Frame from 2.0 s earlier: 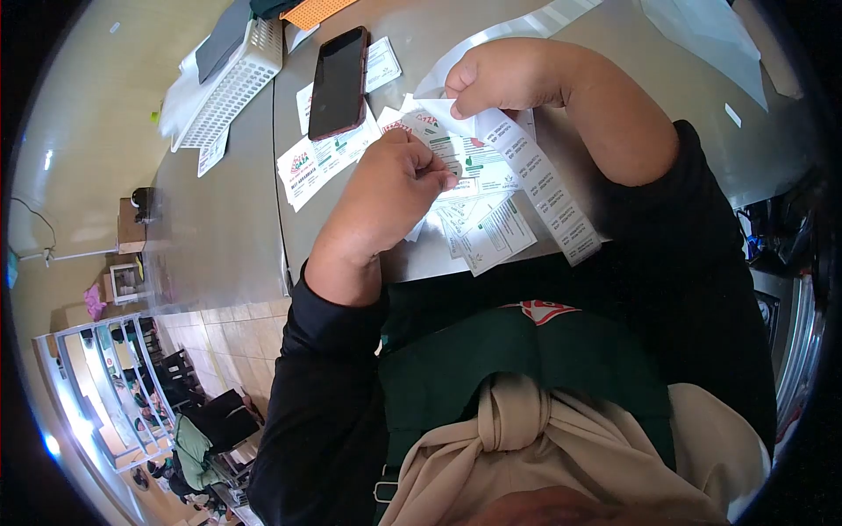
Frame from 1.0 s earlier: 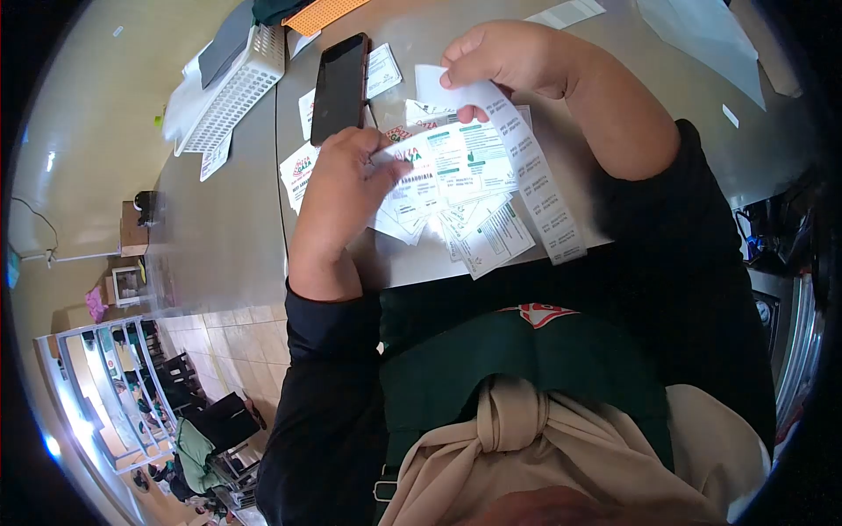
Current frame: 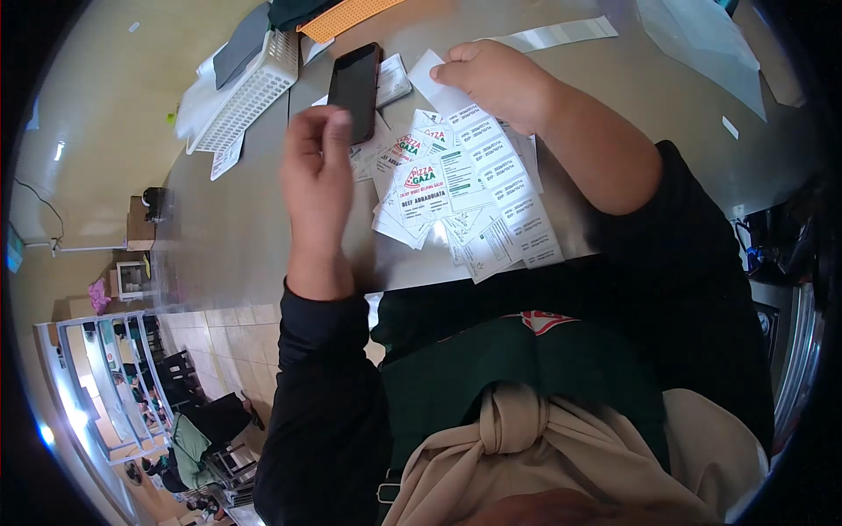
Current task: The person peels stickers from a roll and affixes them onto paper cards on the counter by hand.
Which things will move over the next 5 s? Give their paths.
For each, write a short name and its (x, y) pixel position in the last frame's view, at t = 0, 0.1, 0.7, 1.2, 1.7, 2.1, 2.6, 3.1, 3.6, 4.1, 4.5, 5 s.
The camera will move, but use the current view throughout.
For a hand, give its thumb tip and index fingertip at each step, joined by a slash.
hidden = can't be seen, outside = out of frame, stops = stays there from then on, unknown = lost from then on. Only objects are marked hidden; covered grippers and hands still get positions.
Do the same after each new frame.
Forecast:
long white sticker backing strip: (471, 124) (468, 119) (448, 123) (460, 130) (479, 143) (478, 144) (478, 129) (477, 109) (473, 106) (463, 121) (466, 123) (470, 124)
printed pizza label card: (445, 181) (445, 181) (445, 181) (445, 181) (445, 181) (445, 181) (450, 179) (443, 186) (342, 164) (326, 165) stops
small white date sticker: (463, 114) (462, 111) (433, 105) (431, 135) (470, 182) (472, 189) hidden hidden hidden hidden hidden hidden
small white date sticker: hidden hidden hidden hidden hidden hidden hidden (475, 105) (472, 105) (459, 119) stops
left hand: (342, 120)/(340, 112) (405, 120)/(398, 110) (428, 118)/(417, 104) (413, 139)/(413, 138) (456, 191)/(444, 186) (467, 194)/(446, 188) (422, 209)/(408, 149) (408, 162)/(405, 154) (291, 165)/(280, 163) (446, 143)/(422, 131) (450, 146)/(440, 127) (455, 142)/(436, 124)
right hand: (431, 77)/(434, 88) (433, 73)/(436, 83) (422, 82)/(440, 101) (444, 100)/(450, 118) (454, 120)/(456, 131) (453, 121)/(458, 136) (450, 99)/(452, 116) (449, 71)/(445, 89) (443, 69)/(440, 87) (434, 86)/(448, 103) (431, 100)/(447, 110) (427, 99)/(439, 107)

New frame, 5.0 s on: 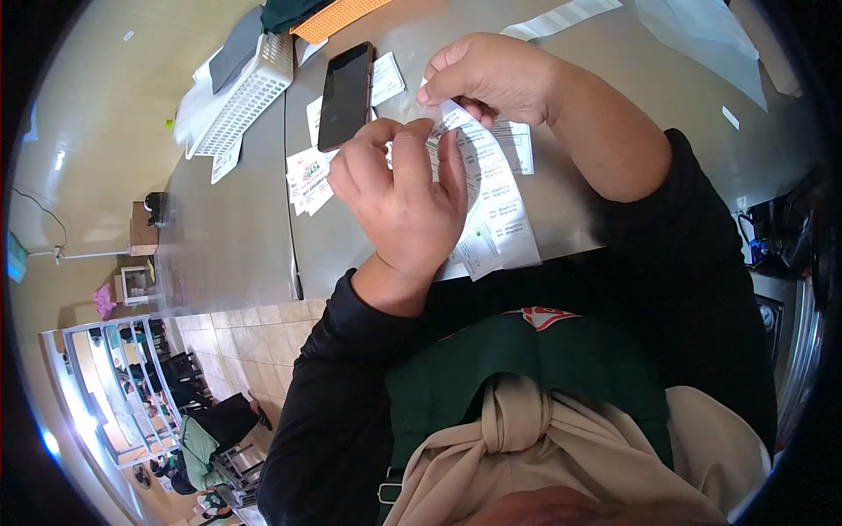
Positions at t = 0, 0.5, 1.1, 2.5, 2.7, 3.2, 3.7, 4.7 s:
long white sticker backing strip: (460, 121) (461, 121) (467, 125) (481, 156) (480, 157) (464, 103) (477, 70) (503, 122)
printed pizza label card: (433, 171) (433, 171) (433, 171) (433, 171) (433, 171) (433, 170) (433, 170) (345, 161)
small white date sticker: (450, 112) (447, 113) (452, 116) (431, 189) hidden hidden hidden hidden
left hand: (446, 140)/(426, 122) (450, 142)/(422, 124) (447, 138)/(429, 129) (416, 190)/(414, 182) (407, 184)/(408, 167) (397, 182)/(403, 117) (426, 191)/(429, 128) (307, 154)/(292, 150)
right hand: (416, 98)/(430, 105) (417, 98)/(425, 107) (413, 100)/(427, 109) (453, 148)/(455, 151) (452, 148)/(454, 151) (428, 70)/(428, 78) (458, 60)/(454, 47) (520, 152)/(501, 144)

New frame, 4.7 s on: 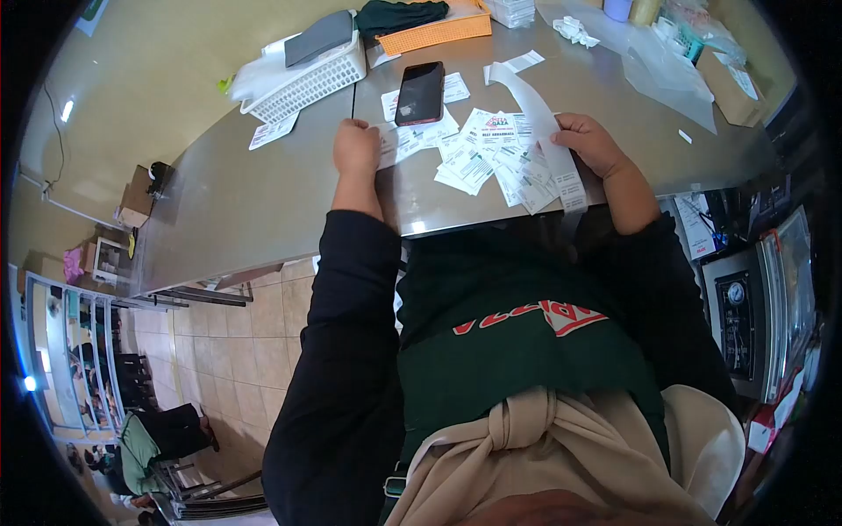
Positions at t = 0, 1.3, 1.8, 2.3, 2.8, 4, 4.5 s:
long white sticker backing strip: (542, 118) (543, 137) (538, 141) (567, 133) (568, 142) (562, 106) (542, 137)
printed pizza label card: (503, 142) (503, 142) (502, 150) (519, 147) hidden (602, 80) (602, 80)
small white date sticker: hidden hidden hidden hidden (567, 153) (512, 140) (507, 150)
left hand: (375, 129)/(359, 125) (465, 169)/(443, 154) (494, 157)/(483, 150) (532, 160)/(528, 154) (552, 158)/(545, 150) (499, 141)/(501, 147) (499, 148)/(501, 151)
right hand: (552, 137)/(538, 134) (547, 147)/(550, 142) (546, 152)/(551, 146) (571, 120)/(567, 129) (570, 135)/(564, 146) (563, 91)/(566, 101) (553, 146)/(546, 151)

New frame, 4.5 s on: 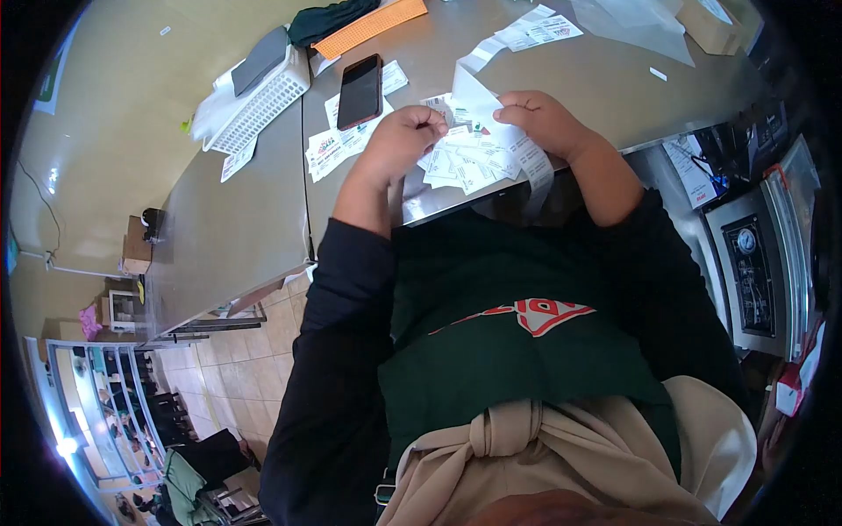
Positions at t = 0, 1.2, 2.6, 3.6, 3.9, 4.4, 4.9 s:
long white sticker backing strip: (484, 108) (486, 107) (516, 87) (514, 79) (504, 86) (490, 100) (488, 102)
printed pizza label card: (455, 121) (455, 121) (355, 142) (347, 145) (347, 145) hidden hidden
printed pizza label card: hidden hidden (474, 139) (476, 134) (466, 124) (369, 120) (366, 130)
left hand: (441, 130)/(444, 133) (460, 138)/(432, 124) (328, 142)/(321, 148) (458, 129)/(430, 106) (439, 123)/(444, 110) (321, 149)/(322, 150) (323, 158)/(324, 153)
right hand: (498, 115)/(493, 121) (499, 114)/(495, 123) (518, 82)/(501, 88) (518, 80)/(508, 87) (509, 92)/(502, 101) (499, 113)/(496, 119) (500, 113)/(497, 119)

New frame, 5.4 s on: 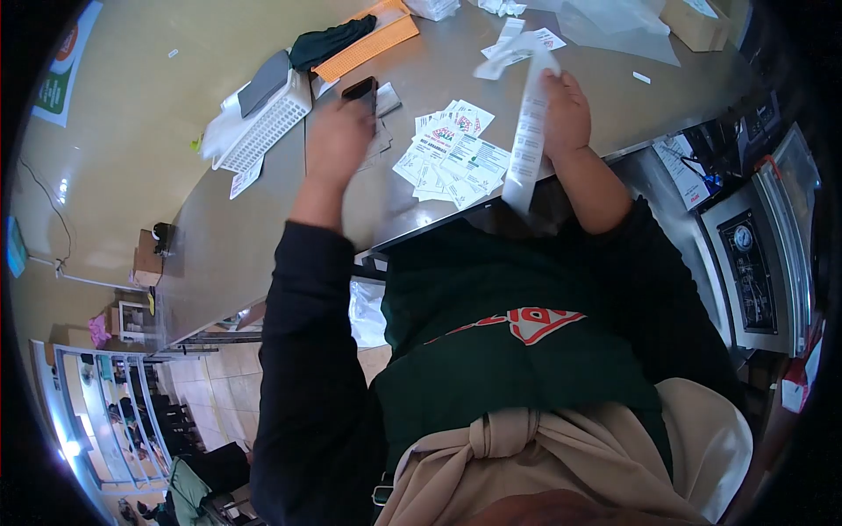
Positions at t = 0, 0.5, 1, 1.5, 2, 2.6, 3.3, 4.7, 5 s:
long white sticker backing strip: (537, 87) (574, 72) (565, 71) (556, 66) (536, 78) (520, 125) (506, 141) (477, 151) (479, 148)
printed pizza label card: (529, 43) (530, 44) (499, 47) (482, 50) (425, 109) (444, 162) stops
small white date sticker: hidden hidden hidden hidden hidden (528, 154) (514, 178) (458, 173) hidden
left hand: (368, 122)/(361, 118) (512, 77)/(495, 59) (487, 76)/(464, 66) (473, 72)/(462, 76) (413, 124)/(411, 109) (502, 181)/(471, 175) (502, 188)/(499, 180) (442, 172)/(425, 161) (414, 187)/(401, 146)
right hand: (546, 70)/(534, 75) (587, 70)/(573, 71) (573, 67)/(558, 71) (562, 67)/(548, 77) (540, 71)/(531, 80) (524, 115)/(514, 123) (514, 134)/(502, 144) (492, 176)/(504, 180) (496, 172)/(507, 182)

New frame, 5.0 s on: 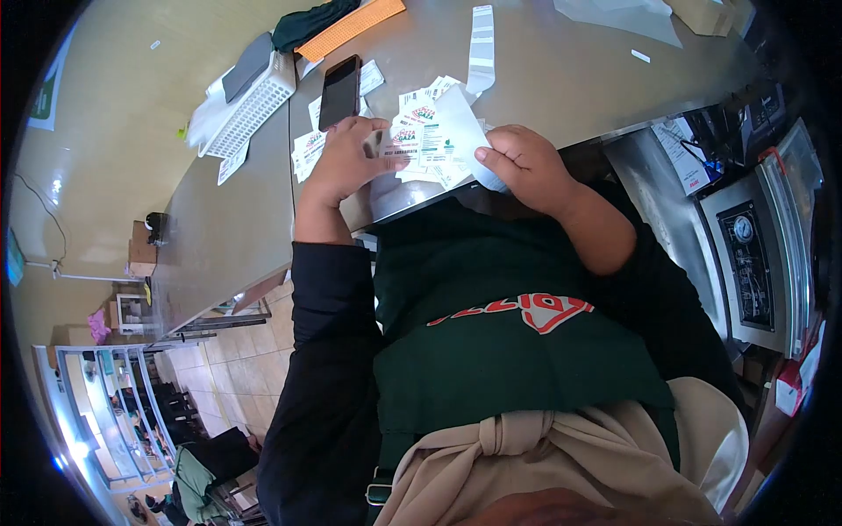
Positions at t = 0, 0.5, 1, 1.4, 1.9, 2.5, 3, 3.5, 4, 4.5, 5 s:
long white sticker backing strip: (463, 126) (478, 125) (481, 117) (480, 118) (508, 107) (502, 123) (508, 115) (481, 117) (480, 119) (494, 118) (498, 118)
printed pizza label card: (424, 143) (428, 147) (431, 151) (334, 143) (331, 143) stops
small white date sticker: hidden hidden hidden hidden (518, 165) (510, 180) (442, 155) (449, 140) (449, 145) hidden hidden
left hand: (397, 168)/(384, 125) (395, 177)/(386, 132) (395, 154)/(385, 138) (295, 153)/(294, 156) (351, 128)/(334, 120) (496, 197)/(493, 178) (430, 152)/(427, 144) (436, 142)/(437, 137) (428, 142)/(399, 121) (409, 158)/(423, 104) (412, 151)/(419, 114)
right hand: (481, 152)/(493, 162) (489, 136)/(484, 146) (495, 131)/(487, 143) (494, 133)/(490, 145) (515, 105)/(502, 115) (509, 123)/(493, 137) (513, 128)/(513, 143) (494, 140)/(512, 155) (492, 140)/(510, 154) (504, 130)/(499, 147) (506, 128)/(496, 141)

